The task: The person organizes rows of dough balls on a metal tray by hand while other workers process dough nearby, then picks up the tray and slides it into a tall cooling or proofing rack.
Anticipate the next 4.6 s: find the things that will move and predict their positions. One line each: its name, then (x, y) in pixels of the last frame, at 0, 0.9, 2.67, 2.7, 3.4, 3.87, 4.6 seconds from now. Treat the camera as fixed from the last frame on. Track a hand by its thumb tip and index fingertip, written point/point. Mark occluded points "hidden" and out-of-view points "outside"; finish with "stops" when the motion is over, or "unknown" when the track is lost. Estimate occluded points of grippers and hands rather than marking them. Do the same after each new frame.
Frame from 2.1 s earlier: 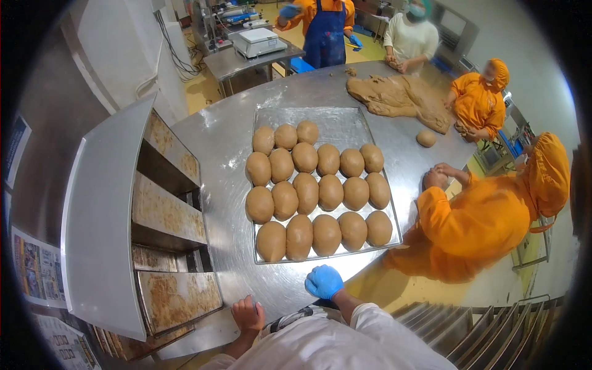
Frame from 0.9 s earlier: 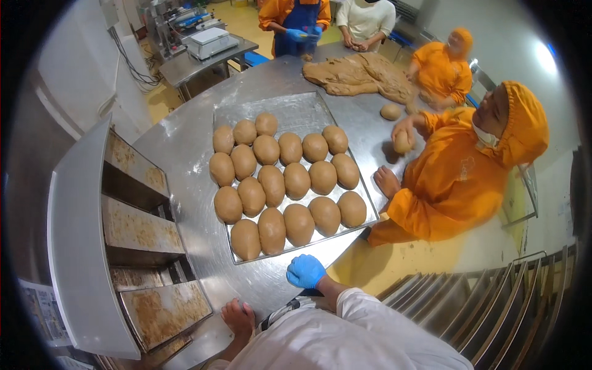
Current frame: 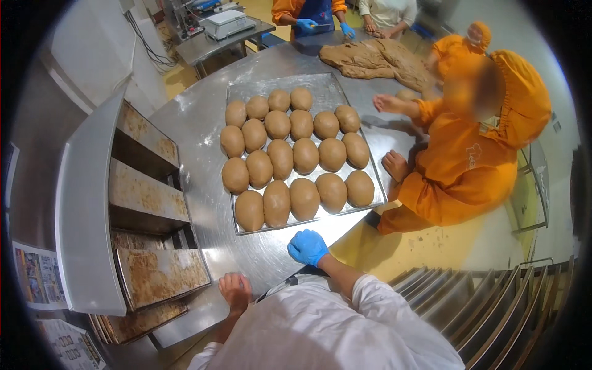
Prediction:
round brown dough ball: (406, 95) (406, 95) (406, 95) (406, 95) (330, 101) (324, 110) (320, 100)
left hand: (241, 277)/(240, 280) (282, 214)/(283, 199) (275, 254)/(271, 259) (269, 259)/(264, 264) (266, 261)/(262, 266) (267, 271)/(262, 274) (264, 266)/(260, 267)
right hand: (292, 245)/(299, 247) (288, 250)/(294, 250) (288, 242)/(296, 246) (287, 242)/(296, 245) (334, 88)/(334, 89) (315, 98)/(321, 96) (294, 89)/(301, 83)

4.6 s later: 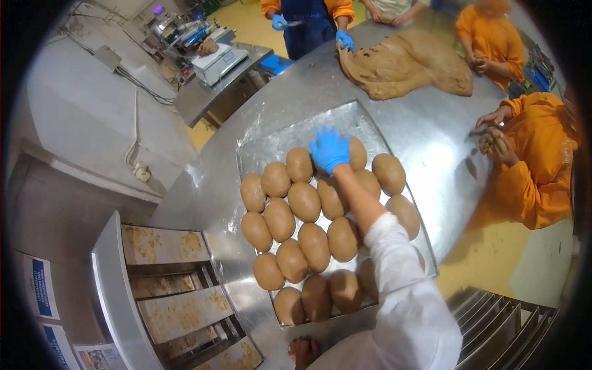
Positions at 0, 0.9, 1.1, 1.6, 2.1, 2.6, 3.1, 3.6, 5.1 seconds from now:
left hand: (314, 341)/(309, 341) (316, 337)/(313, 342) (315, 336)/(312, 341) (314, 335)/(311, 339) (312, 331)/(309, 335) (313, 330)/(309, 336) (293, 311)/(303, 309) (302, 313)/(308, 312) (306, 312)/(309, 311)
right hand: (313, 143)/(320, 131) (350, 308)/(348, 316) (349, 303)/(344, 312) (339, 298)/(337, 301) (336, 298)/(334, 302) (336, 299)/(333, 300) (365, 298)/(353, 302) (370, 291)/(364, 293) (370, 291)/(364, 293)

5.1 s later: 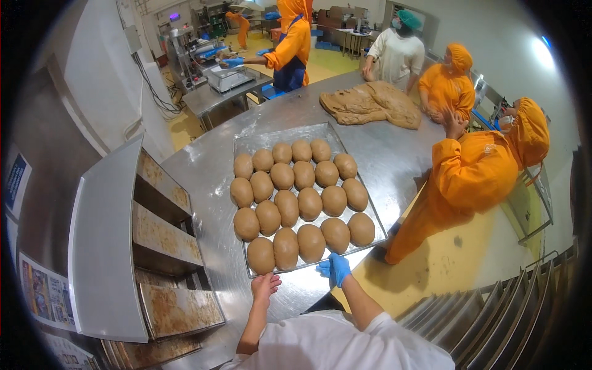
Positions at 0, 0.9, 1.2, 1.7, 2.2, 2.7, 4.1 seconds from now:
left hand: (271, 273)/(273, 275) (271, 273)/(273, 276) (270, 274)/(273, 275) (257, 273)/(272, 275) (256, 274)/(269, 275) stops

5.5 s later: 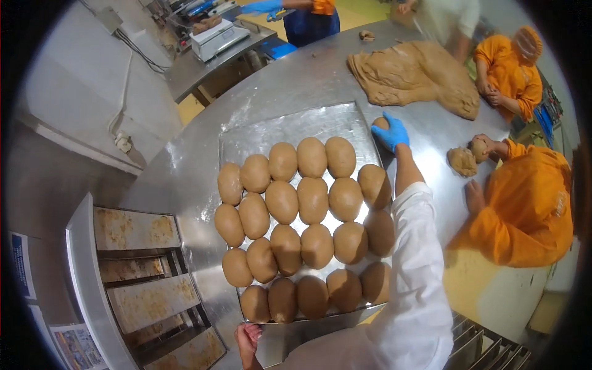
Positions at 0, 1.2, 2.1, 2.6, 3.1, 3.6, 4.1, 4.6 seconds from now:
round brown dough ball: (382, 128) (364, 146) stops
left hand: (242, 324)/(251, 324) (244, 317)/(258, 320) (247, 307)/(263, 308) stops
right hand: (374, 129)/(386, 113) (325, 204)/(329, 197) (303, 319)/(309, 325) stops

